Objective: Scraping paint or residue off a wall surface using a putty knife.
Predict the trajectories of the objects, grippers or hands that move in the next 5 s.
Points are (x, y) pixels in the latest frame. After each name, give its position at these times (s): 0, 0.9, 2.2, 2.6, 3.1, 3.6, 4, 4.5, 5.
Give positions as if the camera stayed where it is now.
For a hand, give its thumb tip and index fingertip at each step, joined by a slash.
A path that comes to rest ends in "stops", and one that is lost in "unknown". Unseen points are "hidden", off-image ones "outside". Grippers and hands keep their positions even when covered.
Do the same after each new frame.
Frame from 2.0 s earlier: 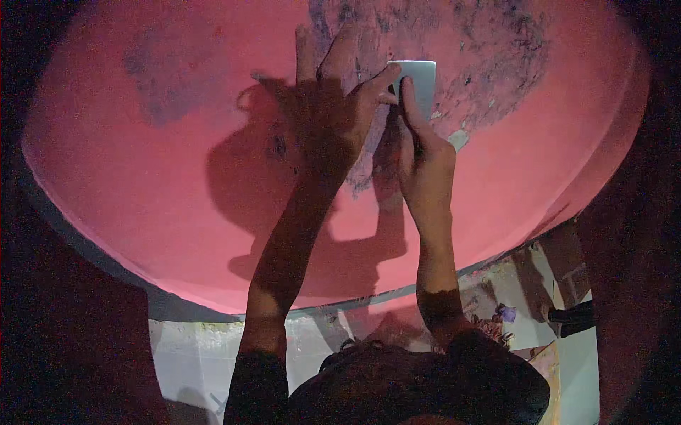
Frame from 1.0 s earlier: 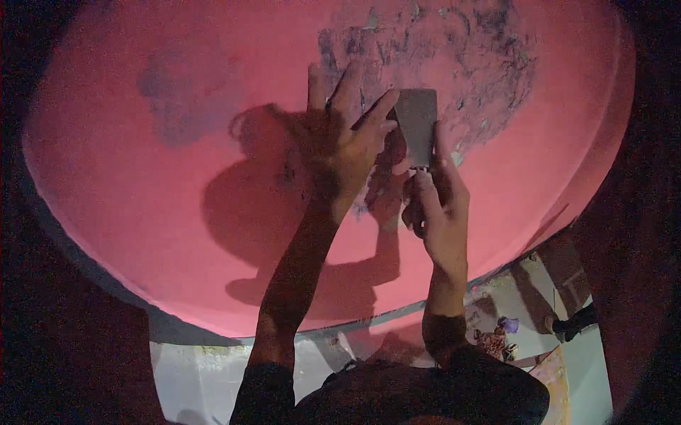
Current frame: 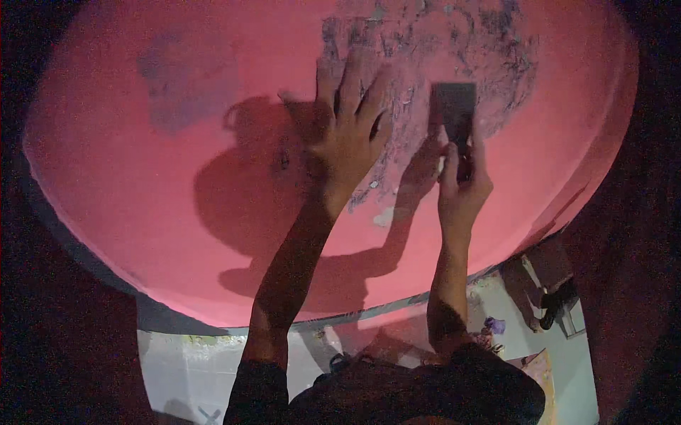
metal putty knife: (456, 130) (396, 133) (376, 120) (380, 121) (387, 120) (386, 141) (377, 145) (385, 152) (377, 146)
left hand: (387, 117)/(391, 72) (347, 131)/(361, 102) (342, 108)/(359, 86) (347, 104)/(355, 84) (354, 103)/(369, 69) (346, 113)/(359, 90) (342, 122)/(352, 98) (344, 132)/(354, 99) (339, 126)/(348, 93)
right hand: (454, 147)/(474, 116) (388, 160)/(396, 121) (374, 158)/(366, 106) (379, 153)/(370, 105) (374, 152)/(378, 98) (379, 164)/(385, 119) (396, 158)/(378, 186) (404, 171)/(393, 165) (393, 162)/(381, 175)

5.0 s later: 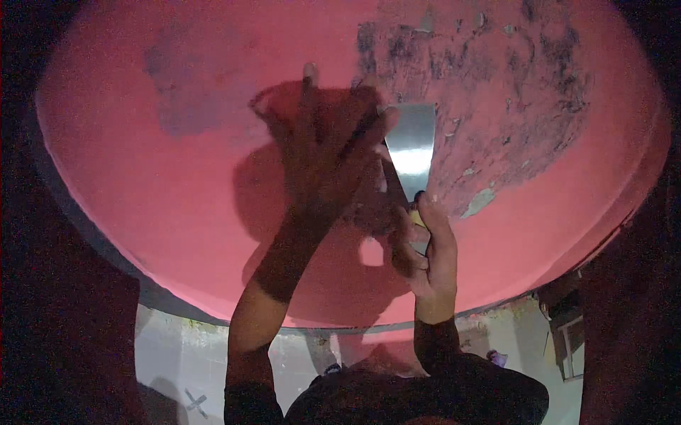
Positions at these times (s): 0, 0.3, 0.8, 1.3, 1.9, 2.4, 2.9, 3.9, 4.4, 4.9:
metal putty knife: (414, 178) (416, 171) (411, 181) (413, 183) (405, 150) (405, 168) (405, 158) (424, 147) (435, 117) (456, 134)
left hand: (373, 148)/(388, 112) (381, 136)/(391, 102) (373, 146)/(392, 114) (378, 141)/(390, 104) (381, 117)/(384, 90) (371, 126)/(381, 102) (385, 129)/(404, 103) (394, 112)/(410, 78) (396, 83)/(431, 51) (421, 98)/(453, 69)
right hand: (429, 199)/(413, 213) (431, 190)/(418, 204) (427, 201)/(409, 218) (427, 197)/(416, 214) (413, 160)/(396, 178) (417, 190)/(394, 196) (420, 188)/(393, 187) (442, 164)/(416, 162) (464, 140)/(432, 129) (476, 155)/(465, 165)

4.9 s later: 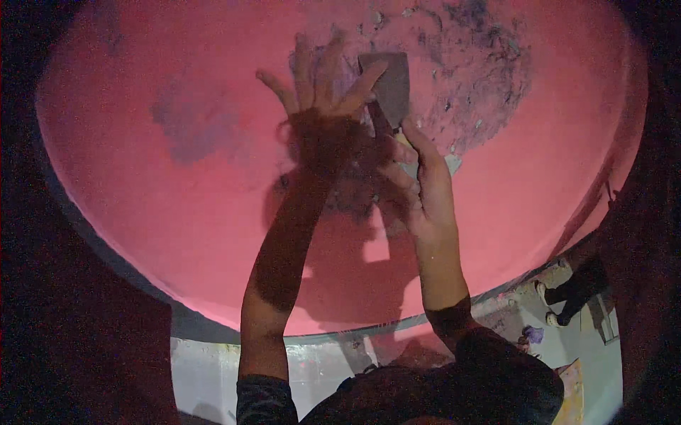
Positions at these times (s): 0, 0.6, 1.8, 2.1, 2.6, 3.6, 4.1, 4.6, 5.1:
metal putty knife: (394, 114) (396, 98) (392, 73) (394, 68) (403, 59) (395, 28) (477, 269) (445, 283) (391, 302)
left hand: (363, 93)/(377, 61) (363, 73)/(381, 46) (359, 71)/(367, 39) (373, 50)/(379, 28) (362, 47)/(380, 20) (368, 21)/outside (332, 299)/(336, 282) (332, 354)/(334, 345) (379, 307)/(392, 300)
right hand: (413, 126)/(403, 137) (415, 101)/(391, 101) (399, 102)/(385, 70) (404, 94)/(386, 64) (413, 89)/(393, 57) (408, 55)/(391, 35) (470, 282)/(473, 274) (490, 345)/(484, 347) (393, 329)/(398, 311)

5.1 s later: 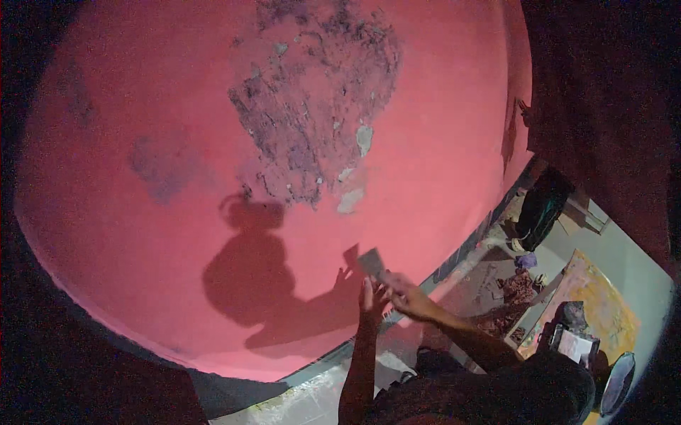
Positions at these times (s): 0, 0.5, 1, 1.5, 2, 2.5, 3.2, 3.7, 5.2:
metal putty knife: (378, 272) (310, 385) (365, 319) (381, 326) (403, 365) (406, 400) (404, 311) (364, 140) (370, 125)
left hand: (370, 285)/(380, 276) (306, 377)/(313, 370) (371, 330)/(367, 326) (387, 338)/(388, 341) (376, 349)/(386, 337) (354, 381)/(382, 380) (386, 313)/(388, 299) (258, 221)/(257, 206) (246, 181)/(246, 170)
right hand: (392, 294)/(387, 278) (441, 322)/(441, 317) (406, 304)/(394, 291) (427, 343)/(422, 313) (420, 382)/(412, 367) (412, 410)/(402, 403) (402, 318)/(398, 303) (361, 147)/(375, 129) (364, 125)/(370, 117)

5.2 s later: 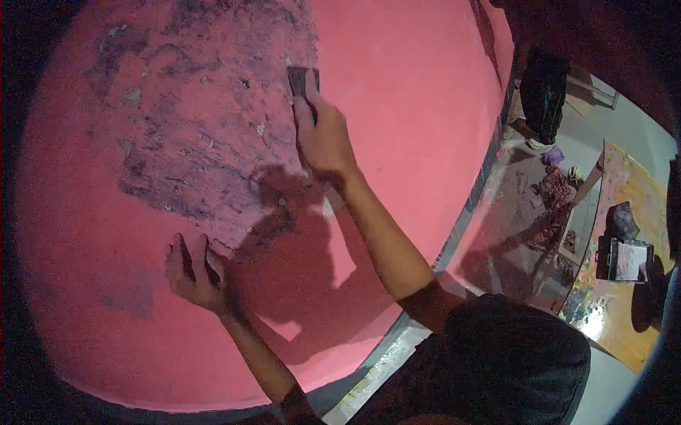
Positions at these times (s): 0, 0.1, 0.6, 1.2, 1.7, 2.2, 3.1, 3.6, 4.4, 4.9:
metal putty knife: (306, 98) (300, 113) (311, 94) (313, 106) (316, 84) (316, 87) (318, 94) (414, 144) (334, 110) (343, 106)
left hand: (204, 250)/(198, 237) (202, 252)/(197, 237) (206, 250)/(202, 235) (202, 251)/(199, 238) (205, 249)/(202, 237) (212, 245)/(207, 229) (211, 249)/(209, 235) (201, 258)/(201, 248) (193, 290)/(189, 275) (220, 242)/(214, 237)
right hand: (297, 103)/(302, 87) (295, 114)/(298, 100) (302, 99)/(309, 77) (308, 107)/(311, 88) (311, 92)/(314, 72) (309, 91)/(313, 74) (310, 88)/(314, 76) (407, 154)/(413, 137) (338, 128)/(342, 98) (347, 123)/(344, 94)

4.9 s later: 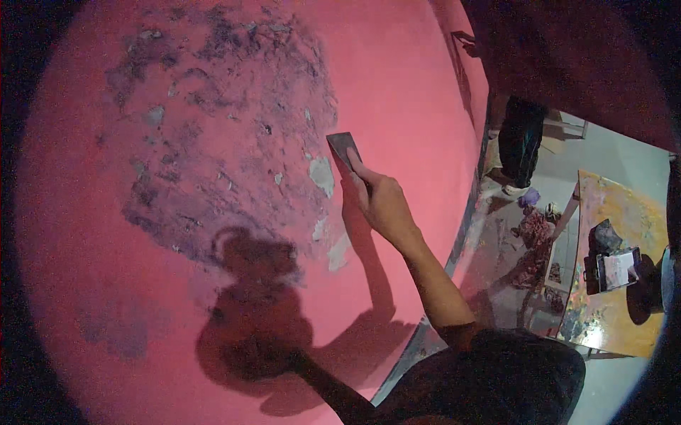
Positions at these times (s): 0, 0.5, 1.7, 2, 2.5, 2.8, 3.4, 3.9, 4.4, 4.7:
metal putty knife: (350, 161) (346, 116) (349, 148) (359, 116) (351, 140) (352, 121) (349, 118) (349, 95) (343, 93) (342, 87)
left hand: (220, 291)/(212, 285) (264, 323)/(257, 318) (282, 358)/(272, 353) (289, 364)/(279, 359) (291, 369)/(281, 364) (294, 366)/(283, 361) (265, 344)/(252, 338) (268, 339)/(256, 333) (260, 335)/(249, 327) (253, 328)/(244, 319)
right hand: (354, 178)/(351, 150) (356, 133)/(354, 120) (356, 161)/(356, 152) (360, 134)/(363, 134) (358, 154)/(359, 148) (356, 139)/(357, 135) (352, 131)/(352, 131) (350, 110)/(351, 109) (344, 102)/(349, 107) (340, 92)/(347, 102)

